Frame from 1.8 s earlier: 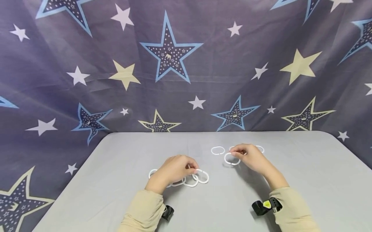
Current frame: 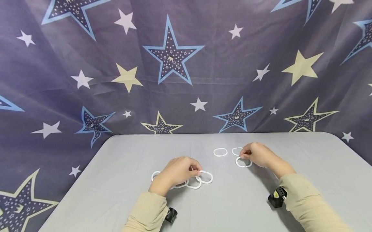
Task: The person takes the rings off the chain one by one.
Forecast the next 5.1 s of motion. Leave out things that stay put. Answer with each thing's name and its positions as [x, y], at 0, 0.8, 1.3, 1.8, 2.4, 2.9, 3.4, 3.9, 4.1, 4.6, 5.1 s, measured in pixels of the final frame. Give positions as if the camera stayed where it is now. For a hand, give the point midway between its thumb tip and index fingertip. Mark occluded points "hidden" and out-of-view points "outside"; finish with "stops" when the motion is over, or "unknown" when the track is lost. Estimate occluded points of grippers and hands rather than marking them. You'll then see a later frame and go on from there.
white plastic C-ring: [205, 177] [205, 177] [204, 177] [204, 176] [204, 175] [203, 174] [201, 171] [198, 166] [196, 166] [194, 163] [193, 163]
white plastic C-ring: [194, 182] [194, 182] [194, 182] [194, 182] [194, 182] [194, 182] [193, 180] [191, 177] stops
left hand: [197, 173] [197, 174] [197, 173] [196, 173] [197, 172] [197, 171] [193, 167] [190, 163] [189, 162] [186, 160] [186, 159]
right hand: [236, 157] [236, 155] [235, 157] [229, 160] [217, 166] [208, 173] [201, 179] [194, 177] [194, 176] [191, 176] [190, 175]

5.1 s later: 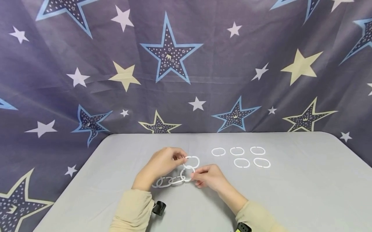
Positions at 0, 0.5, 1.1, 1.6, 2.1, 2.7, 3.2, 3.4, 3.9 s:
white plastic C-ring: [191, 162] [187, 164] [185, 165] [182, 170] [182, 172] [178, 176] stops
left hand: [184, 159] [180, 158] [179, 159] [177, 163] [177, 166] [176, 169] stops

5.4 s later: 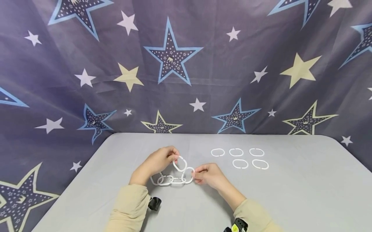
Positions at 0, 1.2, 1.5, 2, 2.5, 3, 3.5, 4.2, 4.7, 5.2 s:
white plastic C-ring: [180, 164] [191, 153] [195, 151] [199, 150] stops
chain of white plastic rings: [167, 180] [172, 180] [175, 180] [178, 180] [180, 179] [176, 180] [168, 179] [168, 179] [171, 180] [173, 178]
left hand: [175, 157] [186, 146] [187, 147] [191, 148] [191, 149] [189, 151] [185, 150] [179, 164] [176, 173] [176, 179]

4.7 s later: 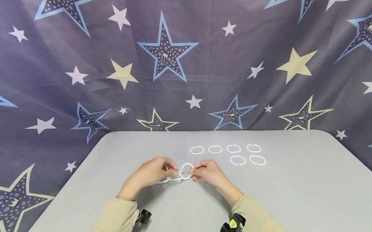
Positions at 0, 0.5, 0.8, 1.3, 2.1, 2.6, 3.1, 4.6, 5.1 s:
left hand: [173, 172] [173, 177] [172, 178] [174, 180] [175, 181] [174, 176] [171, 172] [168, 166] [169, 166]

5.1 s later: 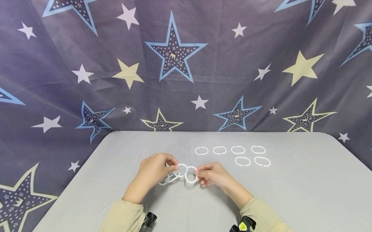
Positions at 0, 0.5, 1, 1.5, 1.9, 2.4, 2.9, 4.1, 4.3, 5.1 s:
white plastic C-ring: [191, 175] [196, 171] [200, 168] [208, 165] [217, 161] [220, 159] stops
right hand: [191, 172] [196, 168] [200, 163] [206, 159] [213, 155] [215, 152] stops

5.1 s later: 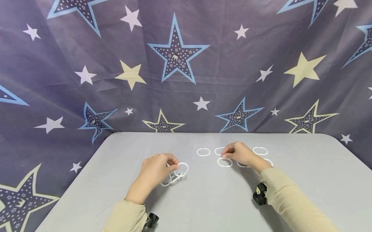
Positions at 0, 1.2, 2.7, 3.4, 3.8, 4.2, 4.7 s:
right hand: [218, 155] [206, 163] [176, 177] stops

